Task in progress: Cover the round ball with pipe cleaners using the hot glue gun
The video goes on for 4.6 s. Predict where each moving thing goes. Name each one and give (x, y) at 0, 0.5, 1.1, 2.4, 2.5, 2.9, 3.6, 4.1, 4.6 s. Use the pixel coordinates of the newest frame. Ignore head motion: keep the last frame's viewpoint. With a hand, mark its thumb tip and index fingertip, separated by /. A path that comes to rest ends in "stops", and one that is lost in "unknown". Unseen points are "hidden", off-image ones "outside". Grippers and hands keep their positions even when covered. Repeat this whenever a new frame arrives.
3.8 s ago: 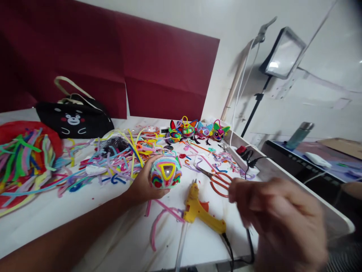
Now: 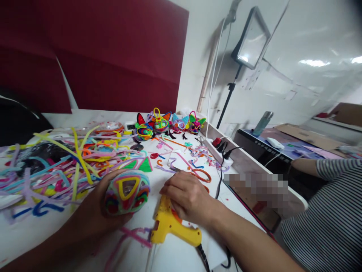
pipe-cleaner-covered ball: hidden (134, 193) (136, 194) (137, 200) (137, 200) (137, 200) (136, 201) (136, 200) (139, 199)
right hand: (171, 193)/(160, 198) (174, 191)/(162, 197) (172, 193)/(161, 200) (158, 202)/(146, 198) (156, 203)/(143, 198) (157, 205)/(140, 199) (157, 205)/(139, 199) (157, 204)/(141, 197) (162, 191)/(147, 190)

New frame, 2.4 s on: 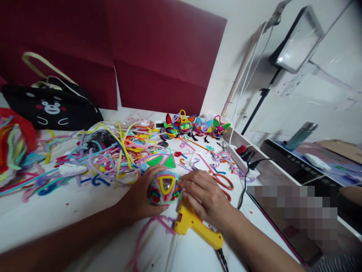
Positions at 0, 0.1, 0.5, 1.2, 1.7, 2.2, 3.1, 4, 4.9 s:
green triangle ear with pink edge: (170, 162) (170, 162) (170, 162) (170, 162) (170, 162) (170, 162) (171, 161) (182, 159) (183, 169)
right hand: (185, 193)/(176, 187) (183, 194)/(174, 187) (184, 196)/(171, 187) (184, 196)/(171, 187) (185, 195)/(172, 186) (189, 185)/(177, 181) (167, 160)/(170, 154) (176, 161)/(182, 159) (181, 172)/(183, 169)

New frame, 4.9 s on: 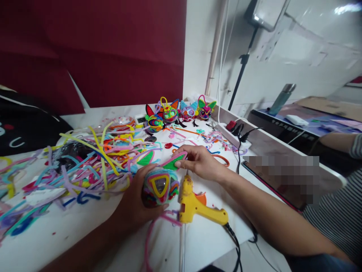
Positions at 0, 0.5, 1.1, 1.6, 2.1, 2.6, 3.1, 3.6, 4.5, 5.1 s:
pipe-cleaner-covered ball: (161, 187) (160, 186) (161, 187) (162, 187) (161, 187) (158, 185) (157, 186) (158, 186) (139, 169) (138, 169)
green triangle ear with pink edge: (174, 162) (174, 161) (175, 158) (174, 162) (175, 162) (176, 159) (177, 158) (176, 159) (183, 150) (177, 162)
left hand: (164, 201)/(155, 167) (164, 200)/(154, 166) (165, 202)/(156, 167) (163, 209)/(158, 168) (162, 201)/(156, 167) (161, 196)/(154, 168) (163, 202)/(155, 167) (164, 199)/(156, 168) (118, 160)/(143, 158) (118, 159)/(146, 159)
right hand: (172, 166)/(175, 162) (176, 166)/(172, 154) (178, 163)/(175, 151) (175, 166)/(173, 154) (175, 166)/(173, 154) (176, 164)/(175, 150) (177, 163)/(175, 149) (177, 163)/(175, 150) (182, 154)/(184, 141) (178, 167)/(175, 149)

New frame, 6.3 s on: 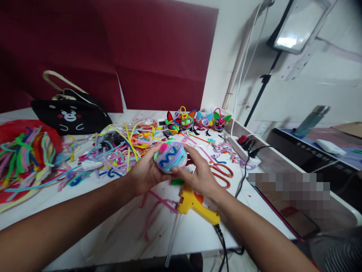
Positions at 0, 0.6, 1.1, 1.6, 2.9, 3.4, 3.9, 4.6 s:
pipe-cleaner-covered ball: (171, 157) (155, 163) (139, 178) (126, 183) hidden hidden (114, 155) (123, 160)
left hand: (162, 146)/(178, 150) (143, 152)/(164, 152) (119, 168)/(145, 160) (102, 204)/(138, 158) unknown
right hand: (172, 169)/(178, 144) (165, 187)/(179, 145) (182, 163)/(192, 137) (186, 162)/(190, 140) (204, 145)/(202, 141) (189, 155)/(186, 156) (162, 150)/(160, 153) (160, 145)/(162, 148)

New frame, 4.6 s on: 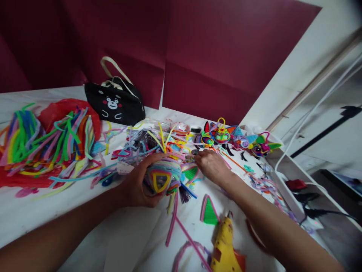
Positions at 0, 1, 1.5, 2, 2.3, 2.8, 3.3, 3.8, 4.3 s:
pipe-cleaner-covered ball: (163, 177) (153, 160) (138, 148) (130, 143) (128, 143) (128, 139) (139, 146) (140, 144) (133, 142)
long purple pipe cleaner: (184, 156) (205, 159) (190, 182) (155, 195) (155, 195) (155, 195) (155, 195) (172, 191) (184, 175)
bent lilac pipe cleaner: hidden hidden hidden hidden hidden (159, 166) (191, 163) (192, 156) (221, 143)
pink pipe cleaner: (173, 219) (173, 219) (173, 219) (173, 219) (173, 219) (173, 219) (203, 219) (198, 211) (211, 181)
left hand: (162, 191)/(163, 155) (159, 178)/(143, 138) (147, 166)/(123, 126) (142, 158)/(116, 123) (140, 158)/(113, 122) (138, 155)/(109, 119) (132, 150)/(133, 134) (126, 139)/(139, 136) (120, 138)/(139, 137)
right hand: (197, 160)/(195, 162) (231, 168)/(232, 172) (214, 198)/(216, 202) (159, 184)/(159, 185) (155, 179)/(152, 179) (167, 174)/(161, 174) (187, 160)/(192, 166) (195, 152)/(197, 158) (206, 150)/(209, 155)

